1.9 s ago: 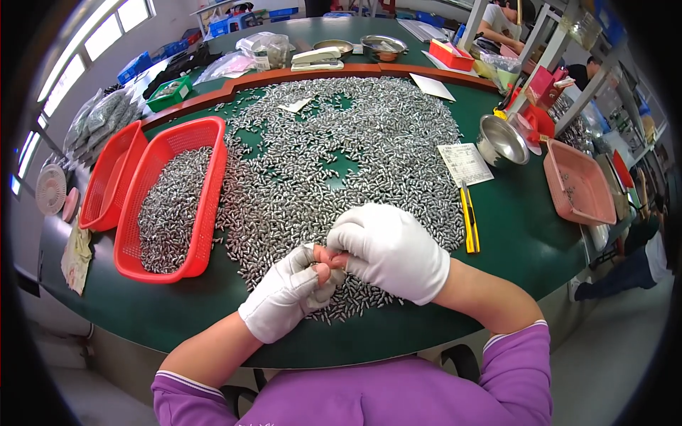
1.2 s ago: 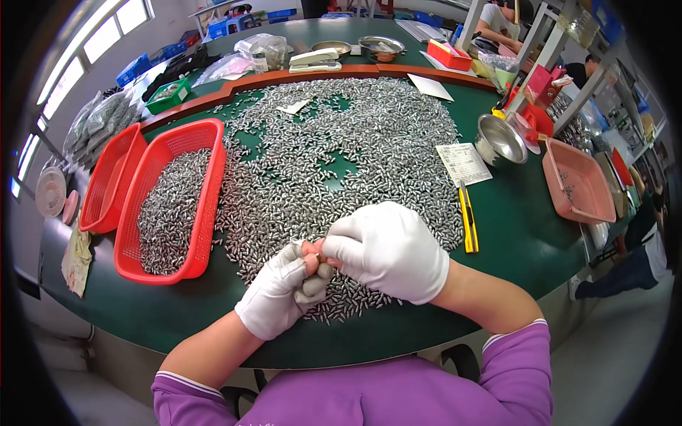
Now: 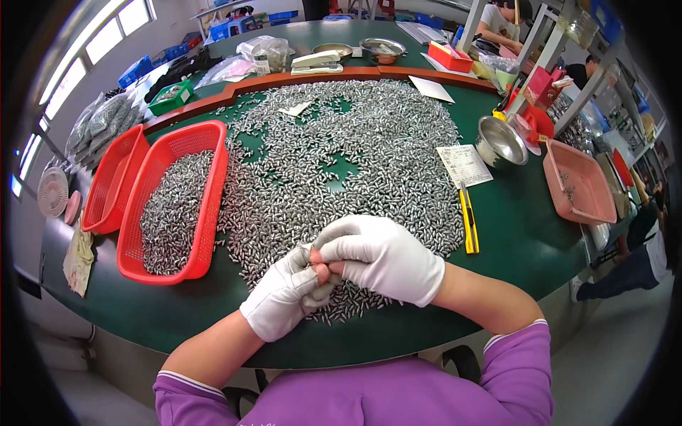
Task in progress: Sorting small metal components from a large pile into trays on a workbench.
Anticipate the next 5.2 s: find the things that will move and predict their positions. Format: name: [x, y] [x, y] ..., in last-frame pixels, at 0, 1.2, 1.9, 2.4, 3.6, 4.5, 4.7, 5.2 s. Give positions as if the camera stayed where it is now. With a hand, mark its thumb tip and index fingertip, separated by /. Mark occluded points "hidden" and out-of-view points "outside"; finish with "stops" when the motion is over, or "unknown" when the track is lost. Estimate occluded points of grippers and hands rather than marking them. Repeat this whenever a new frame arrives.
left hand: [321, 268]/[328, 262] [321, 267]/[324, 258] [324, 267]/[329, 261] [315, 261]/[323, 258] [321, 266]/[326, 260] [320, 263]/[331, 257] [321, 266]/[328, 257] [312, 254]/[325, 256]
right hand: [331, 269]/[320, 256] [332, 271]/[325, 258] [333, 268]/[318, 258] [343, 254]/[337, 243] [340, 249]/[328, 233] [341, 255]/[339, 243] [334, 266]/[330, 252] [340, 256]/[338, 248]

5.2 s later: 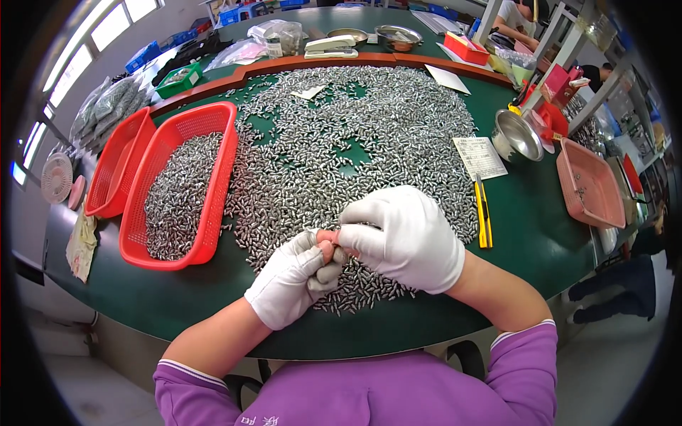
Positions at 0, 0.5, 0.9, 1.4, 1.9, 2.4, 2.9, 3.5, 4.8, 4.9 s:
small silver metal component: hidden [366, 226] [345, 236] [336, 245] hidden hidden hidden hidden hidden hidden
left hand: [324, 242]/[337, 244] [317, 237]/[336, 239] [326, 246]/[341, 241] [329, 244]/[334, 245] [322, 242]/[328, 242] [331, 250]/[342, 250] [327, 248]/[336, 245] [332, 255]/[329, 251] [322, 243]/[330, 236] [323, 242]/[330, 238]
right hand: [353, 244]/[351, 236] [369, 226]/[372, 220] [353, 238]/[357, 228] [354, 242]/[348, 236] [364, 236]/[367, 225] [349, 249]/[353, 235] [345, 249]/[345, 231] [350, 257]/[353, 244] [375, 224]/[376, 216] [371, 231]/[373, 223]

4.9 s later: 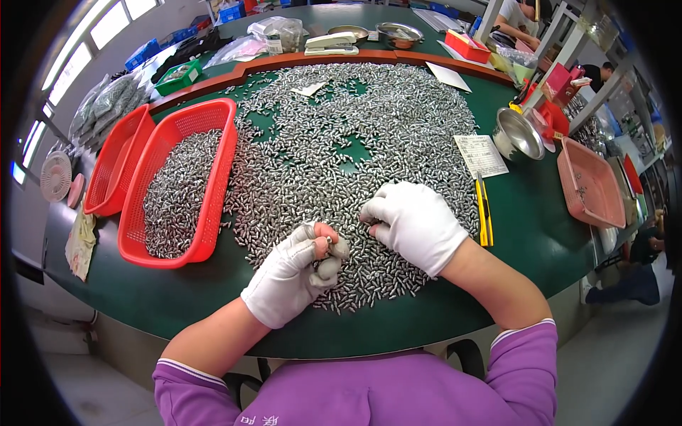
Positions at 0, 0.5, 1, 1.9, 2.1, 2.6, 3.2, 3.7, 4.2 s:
small silver metal component: hidden hidden hidden hidden hidden hidden hidden [362, 231] [346, 228]
left hand: [323, 240]/[330, 235] [321, 243]/[327, 237] [334, 253]/[338, 242] [324, 244]/[327, 239] [321, 244]/[327, 234] [331, 249]/[334, 242] [324, 243]/[332, 242] [320, 238]/[330, 230] [326, 246]/[334, 239]
right hand: [372, 229]/[373, 221] [372, 226]/[376, 218] [347, 246]/[344, 234] [376, 230]/[376, 219] [372, 227]/[377, 221] [350, 250]/[344, 237] [350, 244]/[347, 233] [370, 231]/[370, 224] [357, 233]/[357, 222]

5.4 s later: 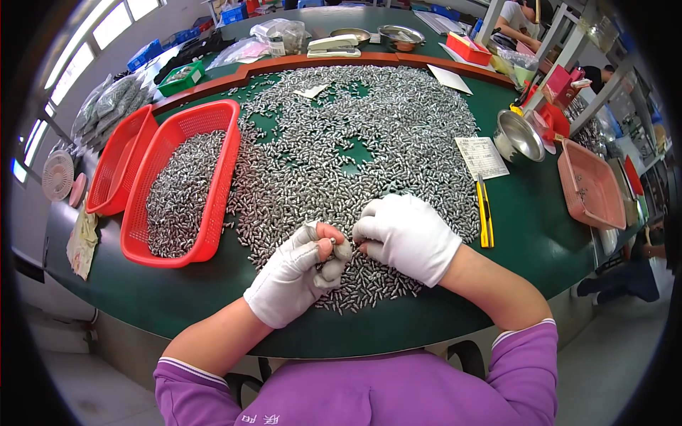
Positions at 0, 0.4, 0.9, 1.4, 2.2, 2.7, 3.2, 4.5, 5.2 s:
small silver metal component: [357, 246] [348, 234] [339, 245] hidden hidden hidden hidden hidden hidden
right hand: [365, 245]/[365, 236] [355, 235]/[357, 226] [350, 245]/[348, 234] [366, 243]/[362, 229] [510, 104]/[517, 106] [426, 179]/[424, 164] [398, 220]/[397, 203] [356, 243]/[350, 234] [353, 243]/[351, 231]

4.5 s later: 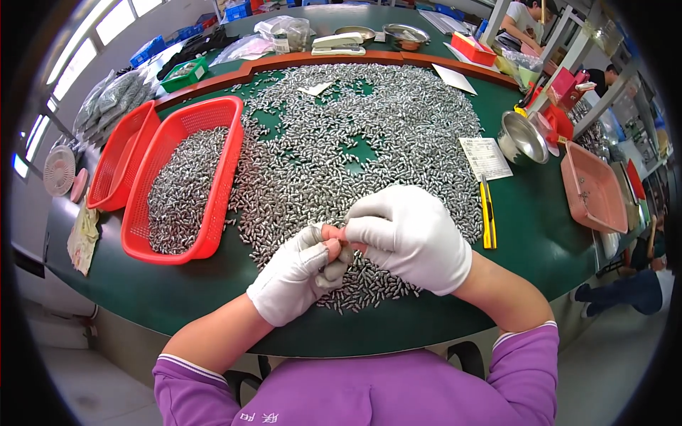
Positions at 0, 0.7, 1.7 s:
right hand: [359, 242]/[353, 233] [356, 242]/[354, 230] [369, 237]/[370, 229]

